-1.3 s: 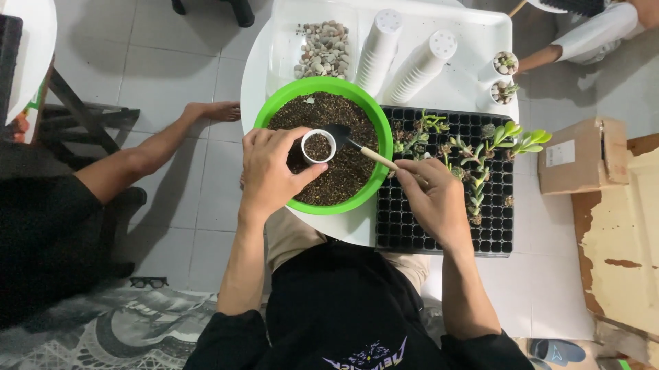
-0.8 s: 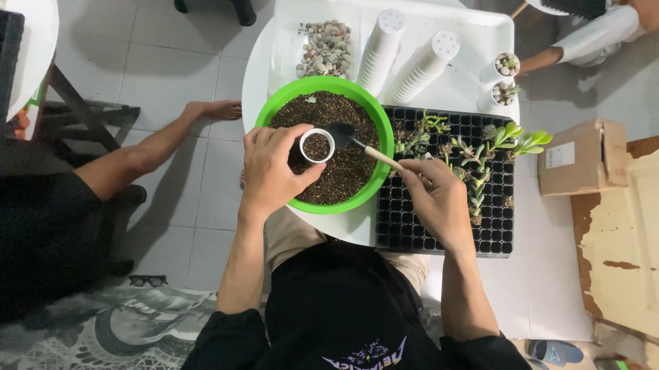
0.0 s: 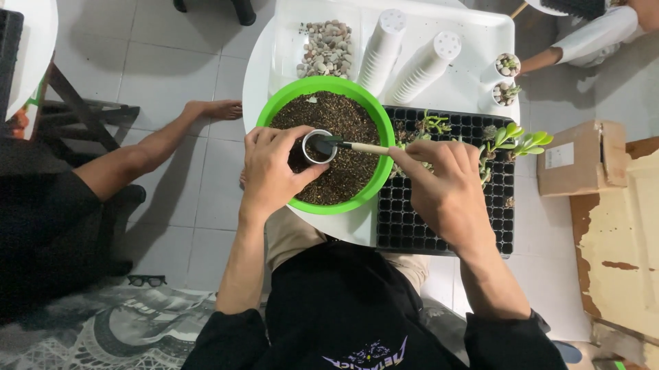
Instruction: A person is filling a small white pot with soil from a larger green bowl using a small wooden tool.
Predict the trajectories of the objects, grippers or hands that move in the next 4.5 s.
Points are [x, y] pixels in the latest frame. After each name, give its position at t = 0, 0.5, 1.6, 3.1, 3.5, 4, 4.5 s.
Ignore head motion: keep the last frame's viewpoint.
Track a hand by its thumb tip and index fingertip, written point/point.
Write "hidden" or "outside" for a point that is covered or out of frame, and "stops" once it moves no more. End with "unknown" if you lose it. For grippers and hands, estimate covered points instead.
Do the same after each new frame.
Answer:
small white pot: [319, 147] [318, 147] [282, 128] [286, 129] [287, 128] [287, 129] [298, 135]
small trowel with wooden handle: [366, 148] [395, 132] [341, 159] [365, 159] [365, 167] [372, 162] [364, 164]
left hand: [325, 165]/[311, 131] [324, 166]/[308, 132] [297, 144]/[267, 108] [302, 148]/[273, 113] [302, 147]/[273, 113] [304, 147]/[273, 111] [316, 153]/[285, 119]
right hand: [421, 161]/[390, 153] [442, 148]/[425, 139] [363, 181]/[363, 171] [392, 183]/[389, 173] [389, 189]/[389, 178] [394, 186]/[394, 176] [385, 189]/[387, 178]

